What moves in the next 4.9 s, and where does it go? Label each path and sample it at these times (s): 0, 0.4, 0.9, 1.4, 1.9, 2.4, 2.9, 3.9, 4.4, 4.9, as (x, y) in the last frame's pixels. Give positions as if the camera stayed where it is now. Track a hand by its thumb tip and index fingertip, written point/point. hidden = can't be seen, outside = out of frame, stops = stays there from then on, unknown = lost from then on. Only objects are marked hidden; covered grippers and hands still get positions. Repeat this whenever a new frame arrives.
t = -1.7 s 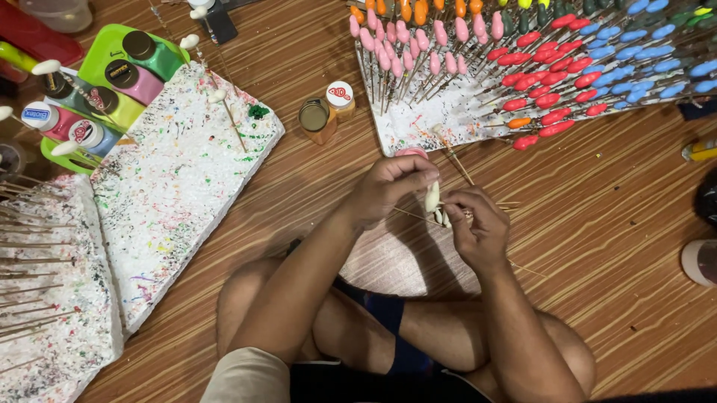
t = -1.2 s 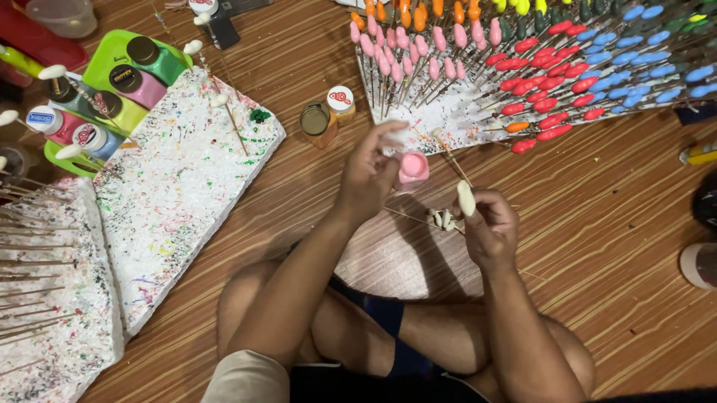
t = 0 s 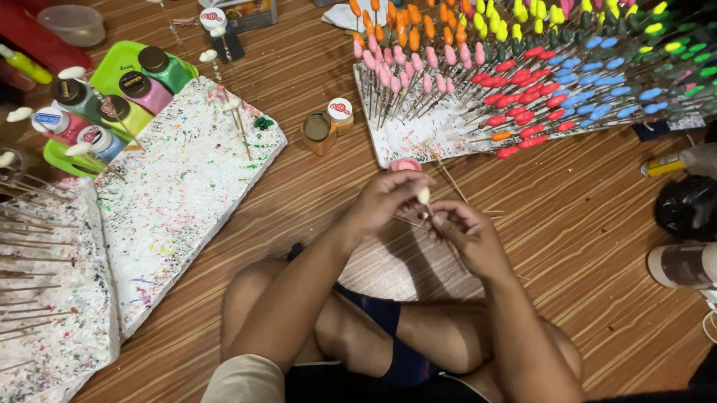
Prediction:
small oval lure body on a stick: (423, 196) (401, 168) (408, 167) (408, 173) (407, 176) stops
left hand: (421, 182)/(430, 179) (391, 156)/(410, 164) (401, 202)/(402, 206) (405, 205)/(409, 206) (408, 205)/(413, 207) (411, 205)/(415, 208) (412, 207)/(416, 210) (417, 205)/(420, 207) (421, 188)/(426, 191) (418, 196)/(423, 201)
right hand: (438, 221)/(431, 209) (458, 193)/(453, 171) (439, 170)/(433, 171) (431, 175)/(426, 176) (422, 180)/(420, 179) (425, 176)/(420, 178) (428, 176)/(426, 182) (437, 178)/(429, 178) (437, 188)/(431, 184) (422, 181)/(420, 180)

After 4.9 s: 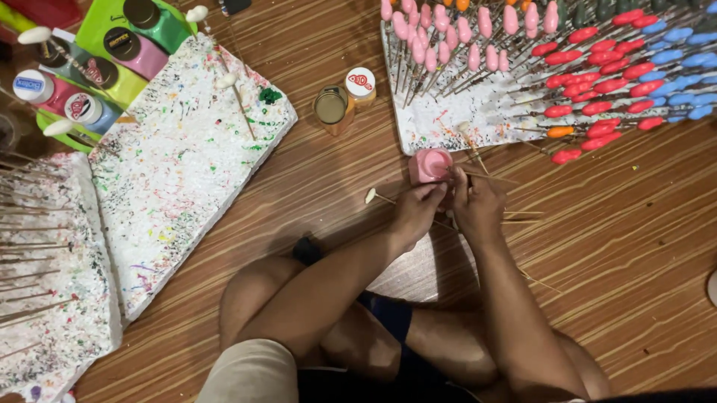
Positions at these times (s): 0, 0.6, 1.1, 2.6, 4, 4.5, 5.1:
small oval lure body on a stick: (435, 165) (439, 165) (438, 169) (442, 169) (445, 168) (443, 166) (453, 163)
left hand: (450, 185)/(454, 189) (455, 179)/(458, 182) (455, 192)/(456, 193) (428, 189)/(423, 158) stops
right hand: (457, 169)/(455, 167) (482, 195)/(474, 186) (478, 226)/(482, 215) (456, 207)/(454, 187) (455, 206)/(453, 187) (454, 204)/(450, 185) (460, 202)/(461, 185)

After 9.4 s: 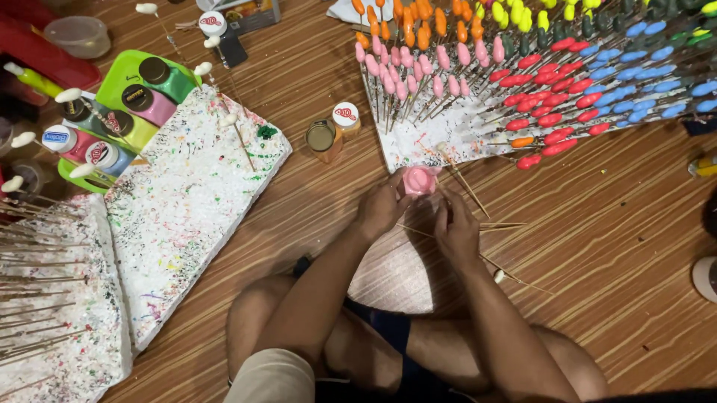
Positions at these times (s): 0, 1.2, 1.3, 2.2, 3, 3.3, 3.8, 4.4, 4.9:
small oval lure body on a stick: (422, 178) (429, 170) (433, 167) (431, 164) (427, 169) (426, 171) (419, 156) (422, 165) (431, 179)
long paint-stained skewer with white knob: (467, 185) (467, 185) (467, 185) (467, 185) (460, 175) (460, 169) (492, 196) (474, 195) (512, 190)
left hand: (411, 199)/(403, 171) (412, 189)/(404, 171) (416, 193)/(415, 178) (423, 201)/(431, 189) (418, 195)/(422, 185) (414, 193)/(421, 184) (406, 183)/(412, 172) (407, 185)/(415, 178) (414, 192)/(423, 185)
right hand: (443, 203)/(440, 190) (438, 206)/(437, 186) (440, 205)/(439, 185) (439, 206)/(438, 191) (460, 191)/(468, 184) (461, 184)/(464, 184) (455, 184)/(445, 186) (440, 188)/(435, 190) (487, 178)/(477, 175)

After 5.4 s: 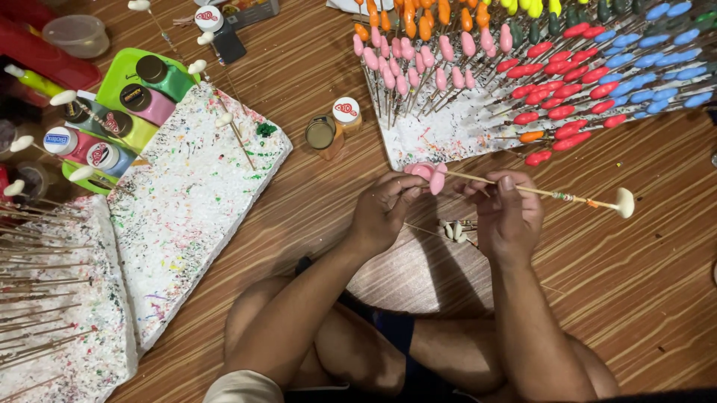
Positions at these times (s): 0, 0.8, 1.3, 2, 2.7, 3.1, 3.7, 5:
small oval lure body on a stick: (438, 179) (439, 181) (430, 174) (427, 170) (429, 177) (430, 178) (431, 180) (427, 158)
long paint-stained skewer with white knob: (530, 190) (531, 191) (514, 185) (482, 186) (512, 182) (509, 183) (510, 183) (516, 185)
left hand: (418, 191)/(425, 185) (418, 192)/(424, 186) (411, 187)/(420, 181) (411, 184)/(420, 178) (416, 189)/(423, 184) (414, 191)/(423, 187) (415, 192)/(424, 188) (416, 181)/(420, 171)
right hand: (510, 178)/(492, 174) (506, 177)/(489, 173) (484, 171)/(473, 168) (448, 181)/(442, 183) (505, 175)/(489, 167) (502, 178)/(486, 171) (502, 176)/(486, 168) (508, 169)/(505, 167)

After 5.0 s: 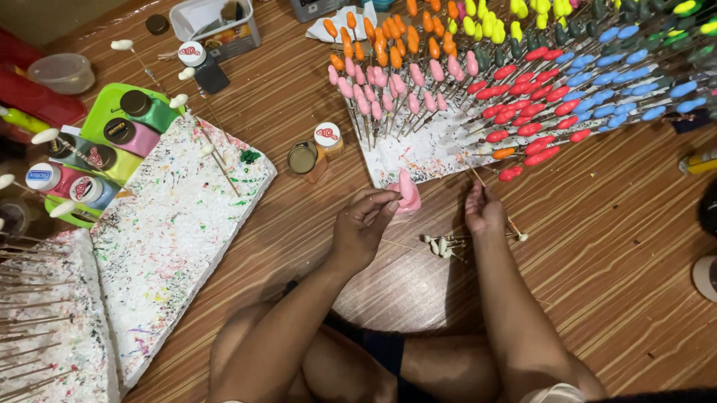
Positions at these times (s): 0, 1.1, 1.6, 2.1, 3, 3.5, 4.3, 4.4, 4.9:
small oval lure body on a stick: (406, 185) (465, 165) (481, 94) (474, 87) (467, 90) (468, 91) (462, 96) stops
left hand: (397, 207)/(400, 197) (409, 212)/(407, 183) (376, 206)/(381, 179) (375, 202)/(378, 178) (378, 203)/(379, 180) (380, 205)/(380, 181) (382, 215)/(384, 189) (383, 217)/(384, 193) (386, 220)/(390, 206)
right hand: (489, 188)/(486, 187) (438, 209)/(442, 203) (449, 124)/(448, 119) (446, 118)/(445, 115) (440, 121)/(441, 117) (439, 121)/(443, 115) (477, 232)/(476, 220) (473, 243)/(472, 230) (454, 249)/(442, 241)

